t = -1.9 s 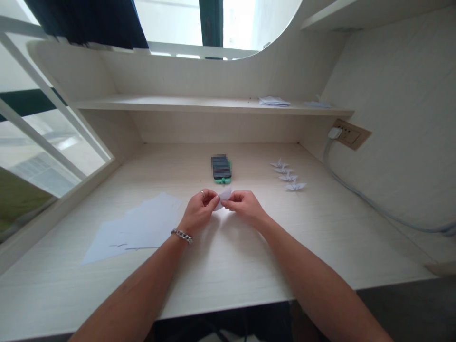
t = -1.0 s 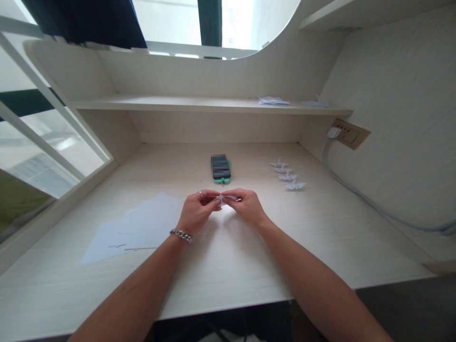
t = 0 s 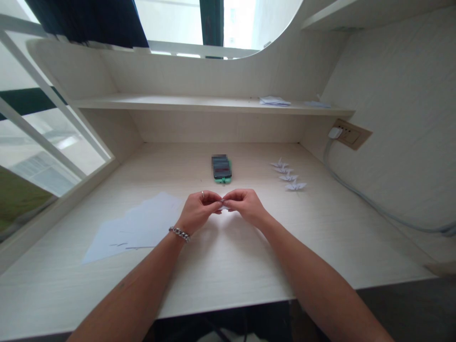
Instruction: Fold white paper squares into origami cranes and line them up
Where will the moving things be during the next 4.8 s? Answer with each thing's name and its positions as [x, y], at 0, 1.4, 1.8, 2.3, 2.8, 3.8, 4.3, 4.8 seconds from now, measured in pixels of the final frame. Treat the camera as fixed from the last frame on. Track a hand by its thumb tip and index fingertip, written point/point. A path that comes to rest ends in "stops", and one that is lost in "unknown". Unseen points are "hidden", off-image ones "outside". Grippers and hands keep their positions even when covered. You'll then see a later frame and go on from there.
left hand: [226, 203]/[222, 201] [225, 202]/[224, 201] [224, 202]/[223, 199] [225, 203]/[222, 200] [222, 201]/[219, 196] [224, 205]/[220, 201] [223, 204]/[221, 201] [218, 198]/[213, 192]
right hand: [223, 203]/[223, 201] [224, 202]/[224, 199] [224, 200]/[224, 198] [223, 202]/[224, 200] [223, 202]/[226, 199] [225, 204]/[225, 200] [229, 202]/[228, 200] [230, 191]/[235, 182]

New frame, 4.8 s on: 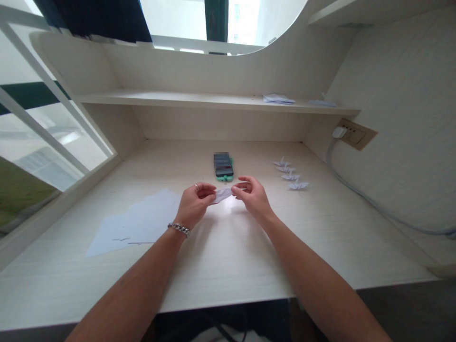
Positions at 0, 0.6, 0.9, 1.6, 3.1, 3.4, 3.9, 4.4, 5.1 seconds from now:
partly folded white paper crane: [223, 195] [227, 200] [228, 198] [226, 201] [225, 200] [224, 202] [224, 202] [224, 203] [224, 206]
left hand: [220, 195]/[216, 190] [225, 203]/[228, 193] [226, 200]/[226, 199] [226, 202]/[225, 201] [227, 201]/[224, 196] [225, 201]/[222, 198] [226, 201]/[222, 199] [226, 203]/[220, 199] [225, 206]/[223, 204]
right hand: [232, 188]/[237, 180] [230, 201]/[225, 187] [229, 196]/[227, 191] [228, 200]/[228, 202] [227, 199]/[224, 199] [227, 200]/[225, 202] [226, 201]/[225, 202] [230, 203]/[225, 205] [229, 205]/[226, 208]

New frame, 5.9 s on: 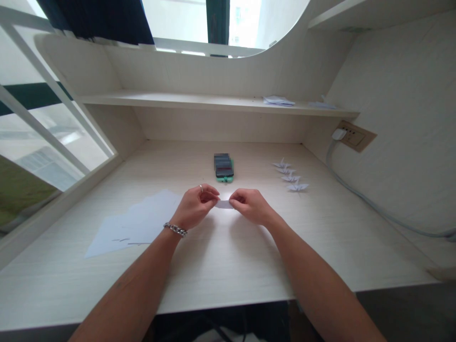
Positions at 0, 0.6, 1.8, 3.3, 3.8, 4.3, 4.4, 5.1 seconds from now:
partly folded white paper crane: [224, 201] [221, 194] [224, 196] [224, 192] stops
left hand: [219, 201]/[218, 197] [224, 194]/[222, 195] [226, 198]/[227, 196] [223, 198]/[224, 198] [224, 196]/[227, 194] [227, 196]/[226, 192] [227, 196]/[224, 190] [224, 195]/[225, 196]
right hand: [232, 202]/[230, 205] [225, 196]/[225, 198] [227, 198]/[227, 199] [227, 197]/[224, 197] [226, 193]/[222, 189] [230, 188]/[230, 188] [229, 190]/[229, 189] [227, 191]/[226, 190]

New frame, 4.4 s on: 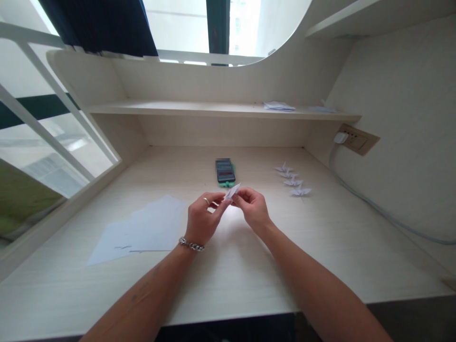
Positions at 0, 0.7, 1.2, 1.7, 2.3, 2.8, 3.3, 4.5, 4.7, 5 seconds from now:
partly folded white paper crane: [231, 195] [229, 196] [227, 202] [226, 206] [226, 207] stops
left hand: [229, 202]/[227, 196] [226, 202]/[227, 202] [226, 199]/[224, 202] [228, 199]/[226, 206] [229, 201]/[226, 206] [229, 202]/[226, 206] [230, 204]/[229, 206] [232, 206]/[229, 211] stops
right hand: [231, 196]/[231, 195] [229, 197]/[229, 196] [228, 200]/[226, 200] [224, 202]/[228, 204] [225, 202]/[227, 202] [227, 198]/[227, 201] [228, 197]/[231, 197] [230, 196]/[235, 194] [228, 199]/[232, 191] [227, 202]/[232, 195]

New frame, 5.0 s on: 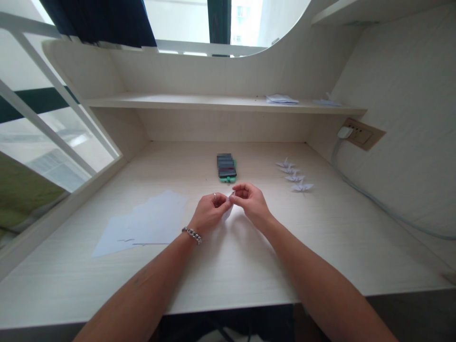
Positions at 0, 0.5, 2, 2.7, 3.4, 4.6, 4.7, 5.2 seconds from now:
partly folded white paper crane: [229, 204] [231, 200] [222, 195] [228, 193] [230, 199] [228, 200] [229, 201] [230, 194]
left hand: [235, 200]/[229, 208] [236, 199]/[232, 205] [213, 181]/[214, 188] [231, 198]/[227, 196] [230, 202]/[229, 199] [231, 201]/[223, 195] [231, 201]/[222, 196] [227, 194]/[222, 189]
right hand: [229, 197]/[233, 190] [233, 191]/[236, 186] [227, 195]/[228, 198] [229, 196]/[231, 194] [232, 197]/[231, 197] [228, 200]/[234, 197] [227, 201]/[235, 197] [231, 195]/[239, 194]

